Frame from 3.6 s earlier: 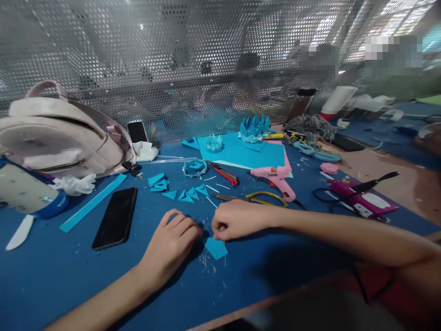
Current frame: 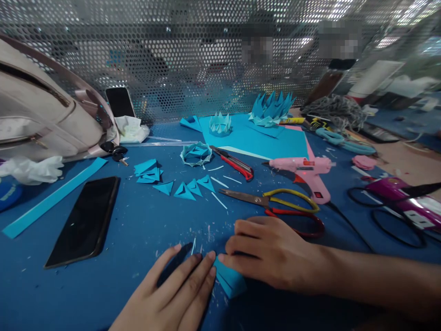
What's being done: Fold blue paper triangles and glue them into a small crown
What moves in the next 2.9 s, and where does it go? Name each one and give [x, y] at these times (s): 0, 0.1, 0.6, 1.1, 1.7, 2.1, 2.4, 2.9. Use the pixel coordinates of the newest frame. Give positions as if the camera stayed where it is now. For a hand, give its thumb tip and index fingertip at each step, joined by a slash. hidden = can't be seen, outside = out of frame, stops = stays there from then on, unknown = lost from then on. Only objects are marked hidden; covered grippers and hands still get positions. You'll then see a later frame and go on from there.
left hand: [206, 313]/[217, 272] [207, 311]/[217, 275] [201, 303]/[218, 275] [204, 301]/[217, 279] [206, 307]/[217, 281] [205, 306]/[217, 283] [211, 312]/[217, 278] outside/[218, 281]
right hand: [231, 260]/[224, 260] [232, 260]/[224, 260] [234, 264]/[226, 255] [233, 276]/[236, 266] [229, 290]/[209, 259] [230, 286]/[217, 259] [244, 274]/[259, 270] [224, 266]/[228, 255]

